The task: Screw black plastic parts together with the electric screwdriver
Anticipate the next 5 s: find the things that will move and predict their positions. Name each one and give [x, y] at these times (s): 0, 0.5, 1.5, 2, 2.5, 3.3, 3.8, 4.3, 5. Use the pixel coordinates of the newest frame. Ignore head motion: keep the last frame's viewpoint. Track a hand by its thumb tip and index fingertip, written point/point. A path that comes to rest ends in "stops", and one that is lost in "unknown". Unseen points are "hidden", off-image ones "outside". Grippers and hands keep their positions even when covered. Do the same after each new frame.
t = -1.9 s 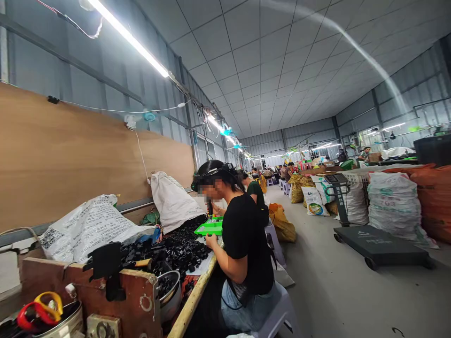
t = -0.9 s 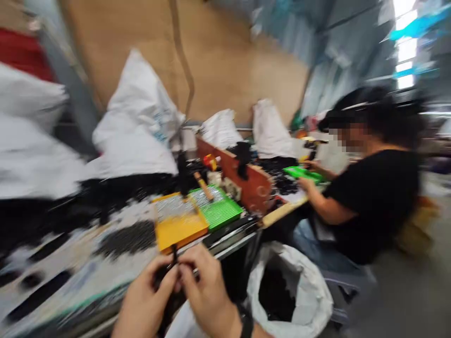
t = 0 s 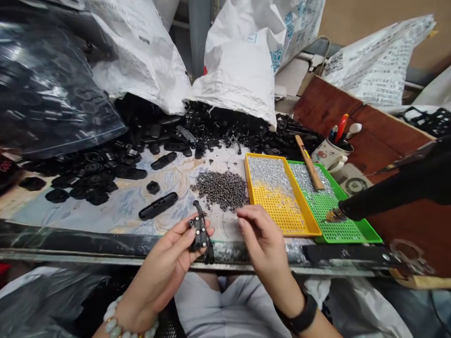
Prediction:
black jointed plastic assembly: [200, 233] [109, 226] [198, 218] [233, 217] [237, 220] [228, 227] [227, 229] [227, 231] [224, 227]
black oblong plastic cover: [163, 161] [163, 161] [163, 161] [170, 158] [205, 219] [207, 223] [215, 227] [219, 231] [215, 226]
left hand: [203, 227]/[208, 216] [111, 221]/[115, 210] [186, 208]/[186, 188] [177, 154]/[176, 152] [202, 212]/[210, 204] [210, 219]/[206, 200] [223, 226]/[216, 206] [225, 233]/[220, 214] [217, 227]/[214, 206]
right hand: [245, 221]/[237, 217] [180, 207]/[170, 210] [192, 225]/[188, 213] [229, 216]/[226, 207] [233, 223]/[234, 219] [223, 229]/[224, 225] [224, 227]/[223, 224] [226, 224]/[228, 226] [221, 223]/[227, 228]

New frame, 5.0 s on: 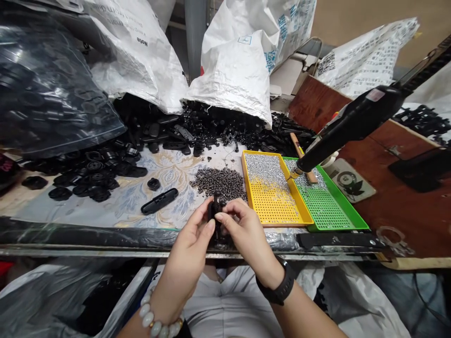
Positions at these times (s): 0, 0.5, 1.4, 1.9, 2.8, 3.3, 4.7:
black jointed plastic assembly: [221, 218] [216, 215] [209, 220] [204, 212] [205, 215] [214, 232] [223, 244]
black oblong plastic cover: hidden hidden hidden hidden [223, 236] [242, 221] hidden
left hand: [214, 217]/[211, 199] [218, 220]/[206, 191] [213, 207]/[204, 194] [206, 203]/[204, 196] [212, 207]/[207, 202] [220, 216]/[214, 209] [231, 221]/[232, 214]
right hand: [217, 214]/[223, 218] [215, 213]/[224, 217] [255, 138]/[258, 138] [261, 144]/[265, 142] [231, 220]/[228, 226] [250, 209]/[252, 211] [247, 216]/[238, 213]

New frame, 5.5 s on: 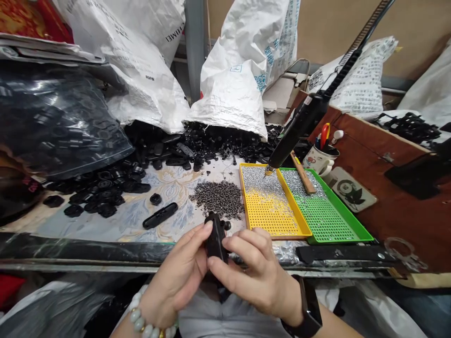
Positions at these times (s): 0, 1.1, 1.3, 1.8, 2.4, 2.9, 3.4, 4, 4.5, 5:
black jointed plastic assembly: [218, 250] [228, 244] [237, 248] [237, 247] [237, 249] [236, 248] [237, 247] [237, 249] [236, 249] [238, 245]
black electric screwdriver: [297, 130] [297, 130] [356, 166] [314, 163] [331, 163] [337, 175] [332, 177] [331, 173] [306, 183] [386, 164]
left hand: [212, 222]/[217, 222] [232, 232]/[230, 223] [244, 233]/[243, 223] [245, 233]/[245, 225] [243, 232]/[243, 224] [244, 232]/[242, 224] [244, 232]/[241, 223] [244, 235]/[245, 231] [241, 238]/[242, 232] unknown

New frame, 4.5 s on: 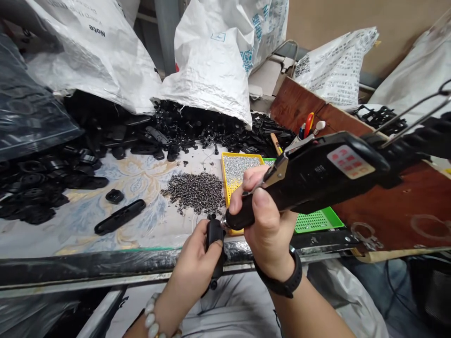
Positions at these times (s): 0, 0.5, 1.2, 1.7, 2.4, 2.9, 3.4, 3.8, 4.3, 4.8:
black jointed plastic assembly: [215, 250] [217, 245] [220, 239] [220, 240] [215, 248] [219, 244] [219, 237] [218, 239] stops
black electric screwdriver: [307, 180] [398, 156] [317, 168] [348, 167] [287, 200] [372, 167] [341, 180] [332, 181] [392, 182] [326, 204]
right hand: [255, 188]/[247, 207] [323, 161]/[308, 157] [296, 165]/[290, 172] [317, 164]/[310, 163] [225, 213]/[233, 202] [308, 176]/[295, 167] [316, 176]/[305, 177] [309, 176]/[303, 177] [344, 178]/[338, 160] [268, 219]/[250, 202]

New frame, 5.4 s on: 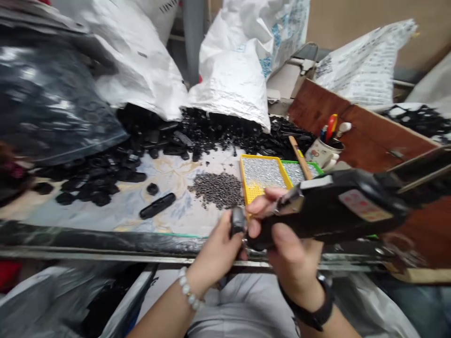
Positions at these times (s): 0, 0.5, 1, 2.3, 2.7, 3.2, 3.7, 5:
black jointed plastic assembly: [238, 228] [131, 174] hidden [219, 212] [226, 225] [234, 227] hidden [232, 231]
black electric screwdriver: [328, 209] [337, 167] [346, 123] [346, 123] [346, 123] [365, 142] [406, 183] [304, 165]
black hexagonal plastic cap: hidden hidden hidden [230, 215] [236, 227] [235, 224] hidden hidden
left hand: [250, 231]/[247, 216] [145, 185]/[126, 167] unknown
right hand: [280, 217]/[277, 190] [316, 188]/[334, 160] [198, 199]/[187, 192] [234, 224]/[224, 206] [243, 231]/[236, 210] [336, 142]/[337, 139] [373, 179]/[372, 177] [260, 184]/[259, 166]

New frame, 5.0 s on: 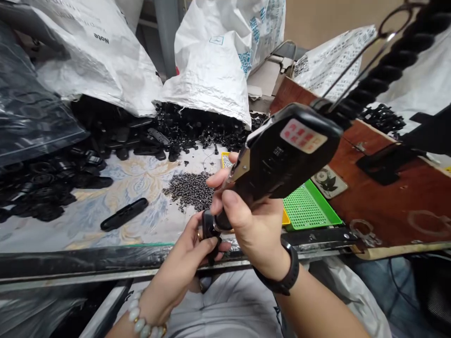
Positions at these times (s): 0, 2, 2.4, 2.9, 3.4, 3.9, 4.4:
black electric screwdriver: [275, 164] [330, 139] stops
black jointed plastic assembly: hidden [140, 199] [140, 202] [137, 203] [139, 227] [139, 231] [133, 238]
small black plastic peg: hidden hidden hidden [185, 128] [152, 180] [175, 205] [173, 222]
left hand: [218, 234]/[212, 217] [140, 202]/[147, 196] [137, 201]/[146, 195] [140, 196]/[140, 191] [145, 213]/[154, 194] [126, 232]/[142, 217] [131, 232]/[136, 221]

